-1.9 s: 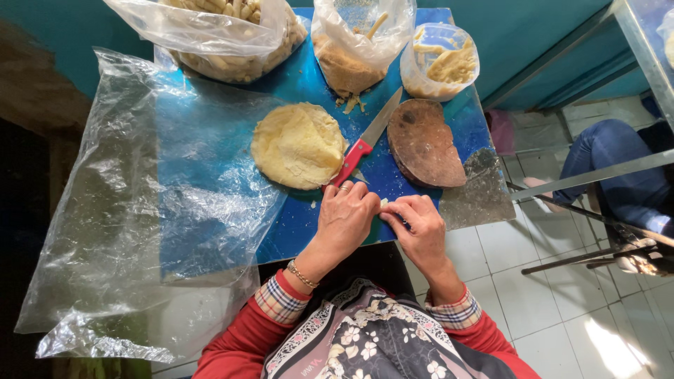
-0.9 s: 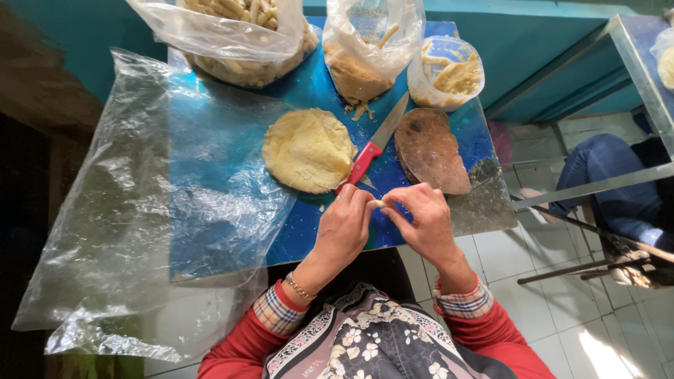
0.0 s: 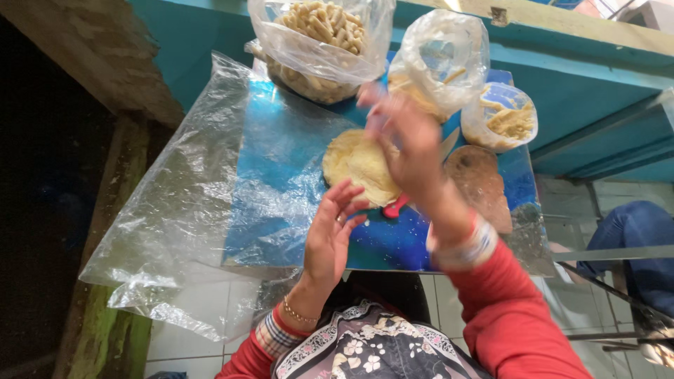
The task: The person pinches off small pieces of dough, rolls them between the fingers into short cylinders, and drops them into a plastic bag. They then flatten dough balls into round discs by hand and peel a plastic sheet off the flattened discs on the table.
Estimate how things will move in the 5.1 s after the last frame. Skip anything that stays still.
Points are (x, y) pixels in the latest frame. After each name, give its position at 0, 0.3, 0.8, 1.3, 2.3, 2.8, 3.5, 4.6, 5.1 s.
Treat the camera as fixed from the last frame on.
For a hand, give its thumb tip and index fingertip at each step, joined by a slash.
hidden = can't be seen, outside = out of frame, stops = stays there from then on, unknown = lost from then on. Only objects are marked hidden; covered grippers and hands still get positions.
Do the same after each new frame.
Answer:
thin round dough wrapper: (358, 165) (358, 165) (358, 165) (367, 161) (391, 187) (384, 199) (383, 195) (381, 195) (385, 208)
left hand: (327, 201)/(351, 186) (324, 175)/(368, 158) (363, 180)/(378, 152) (343, 192)/(343, 180) (364, 204)/(371, 194) (362, 235)/(354, 201) (369, 233)/(362, 196) (370, 224)/(360, 193) (380, 238)/(375, 198)
right hand: (374, 132)/(368, 106) (391, 218)/(394, 185) (418, 179)/(436, 151) (393, 176)/(392, 171) (422, 162)/(418, 155) (380, 237)/(383, 227) (380, 232)/(379, 224) (389, 219)/(386, 216) (390, 228)/(400, 224)

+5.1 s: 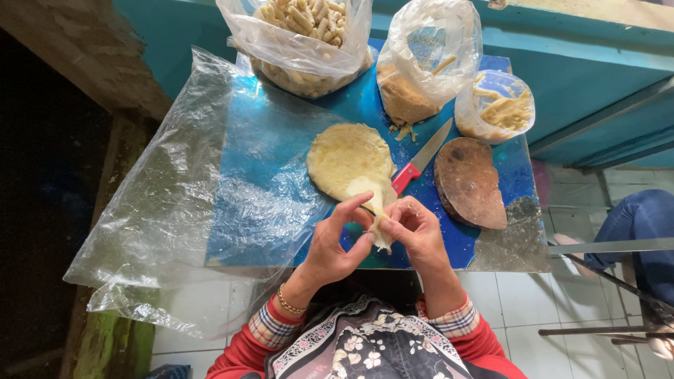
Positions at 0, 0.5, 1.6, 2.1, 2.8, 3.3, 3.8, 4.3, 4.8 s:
thin round dough wrapper: (376, 204) (382, 219) (434, 205) (454, 186) (458, 185) (476, 187) stops
thin round dough wrapper: hidden hidden (360, 216) (335, 214) (348, 218) (400, 237) (416, 245) (519, 163) (459, 170)
left hand: (372, 234)/(365, 194) (364, 222)/(366, 215) (333, 209)/(336, 205) (328, 213)/(329, 211) (351, 219)/(352, 215) (391, 212)/(401, 221) (396, 244)/(401, 236) (397, 239)/(404, 232) (407, 226)/(414, 225)
right hand: (384, 223)/(394, 219) (396, 222)/(396, 201) (462, 183)/(462, 178) (475, 163)/(478, 160) (479, 168)/(487, 155) (413, 236)/(409, 218) (442, 223)/(431, 224) (515, 164)/(512, 164) (447, 179)/(452, 177)

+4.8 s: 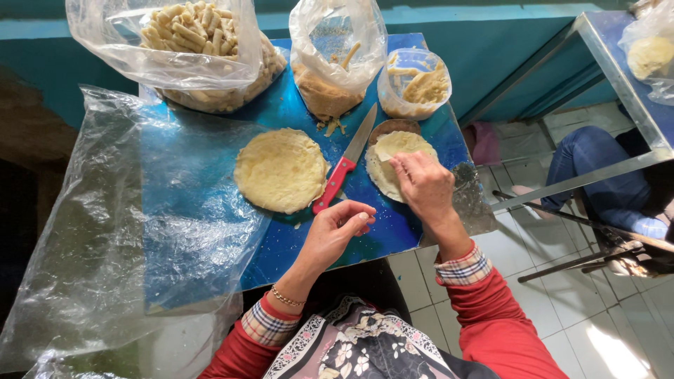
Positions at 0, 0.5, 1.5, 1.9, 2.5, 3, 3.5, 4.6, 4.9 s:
thin round dough wrapper: (401, 151) (402, 160) (404, 166) (406, 166) (395, 171) (398, 171) (412, 171) (410, 165) (409, 163)
left hand: (364, 216)/(372, 214) (372, 196)/(378, 185) (383, 190)/(392, 160) (384, 188)/(393, 161) (391, 198)/(390, 172) (388, 189)/(390, 172) (390, 164)/(395, 141) (392, 168)/(400, 151) (396, 170)/(405, 145)
right hand: (392, 162)/(396, 159) (388, 187)/(389, 168) (402, 136)/(409, 131) (411, 122)/(411, 123) (359, 108)/(345, 104) (351, 107)/(348, 100) (400, 136)/(399, 131) (408, 128)/(407, 123) (417, 114)/(412, 114)

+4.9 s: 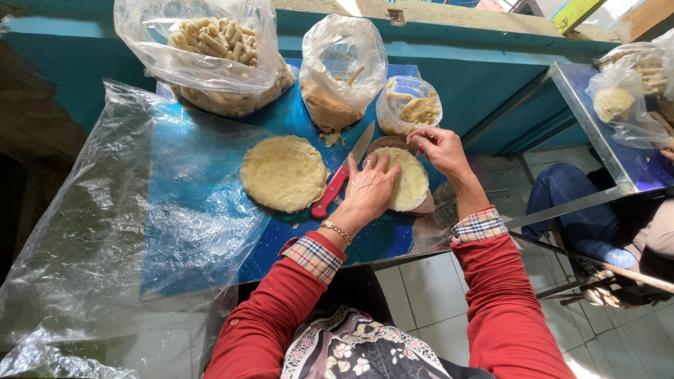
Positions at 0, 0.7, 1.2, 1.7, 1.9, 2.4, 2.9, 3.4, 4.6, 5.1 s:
thin round dough wrapper: (402, 178) (388, 177) stops
small stack of dough wrappers: hidden hidden (291, 170) (295, 174) (299, 170) (291, 172) (295, 163) (303, 161) (284, 198) (283, 196)
left hand: (388, 187)/(397, 164) (350, 241)/(353, 223) (290, 225)/(283, 204) (291, 218)/(282, 198) (298, 206)/(286, 181) (296, 202)/(291, 185) (317, 208)/(303, 180) (318, 215)/(300, 187) (277, 217)/(281, 200) (275, 218)/(277, 200)
right hand: (410, 137)/(405, 137) (367, 147)/(361, 148) (305, 199)/(301, 189) (313, 173)/(312, 172) (329, 155)/(323, 158) (310, 189)/(299, 167) (313, 170)/(304, 162) (318, 156)/(311, 151) (341, 186)/(327, 172) (333, 182)/(333, 176)

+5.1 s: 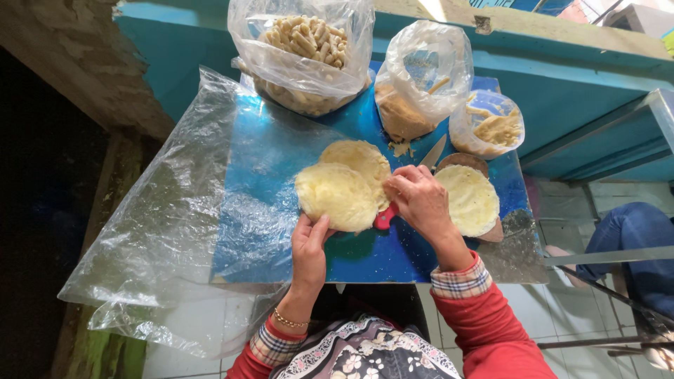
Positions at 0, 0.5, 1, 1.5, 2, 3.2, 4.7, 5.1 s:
small stack of dough wrappers: (336, 196) (336, 196) (336, 199) (337, 198) (338, 198) (337, 198) (351, 185) (352, 188)
left hand: (326, 216)/(329, 199) (325, 218)/(329, 201) (325, 219)/(329, 202) (327, 220)/(330, 203) (328, 220)/(330, 200) (327, 220)/(330, 203) (341, 217)/(348, 202) (338, 216)/(350, 211)
right hand: (387, 189)/(388, 182) (388, 188)/(389, 182) (388, 189)/(390, 184) (393, 189)/(391, 186) (393, 176)/(393, 173) (436, 172)/(430, 173) (356, 217)/(356, 200) (360, 215)/(357, 209)

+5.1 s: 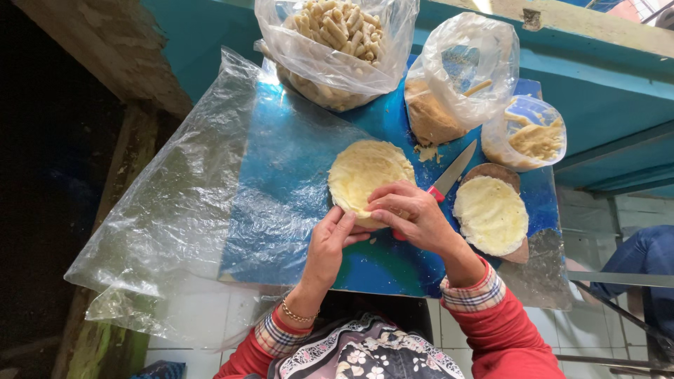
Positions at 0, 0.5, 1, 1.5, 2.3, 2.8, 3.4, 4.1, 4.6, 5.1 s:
small stack of dough wrappers: (369, 186) (372, 188) (372, 189) (372, 188) (371, 186) (367, 200) (370, 195) (369, 203) (369, 201) (364, 198)
thin round dough wrapper: hidden hidden hidden hidden (373, 185) (385, 184) (418, 179) (441, 179) (464, 139) (445, 231)
left hand: (352, 214)/(364, 210) (352, 214)/(370, 215) (358, 213)/(365, 214) (367, 218)/(367, 215) (371, 220)/(373, 220) (367, 222)/(367, 214) (352, 213)/(354, 212) (340, 213)/(341, 213) (348, 213)/(332, 194) (437, 220)/(438, 201)
right hand: (375, 216)/(372, 210) (373, 213)/(378, 204) (376, 212)/(378, 206) (379, 210)/(380, 207) (373, 219)/(381, 204) (403, 172)/(405, 168) (434, 158)/(435, 145) (469, 147)/(466, 144) (477, 114)/(472, 111) (454, 207)/(446, 201)

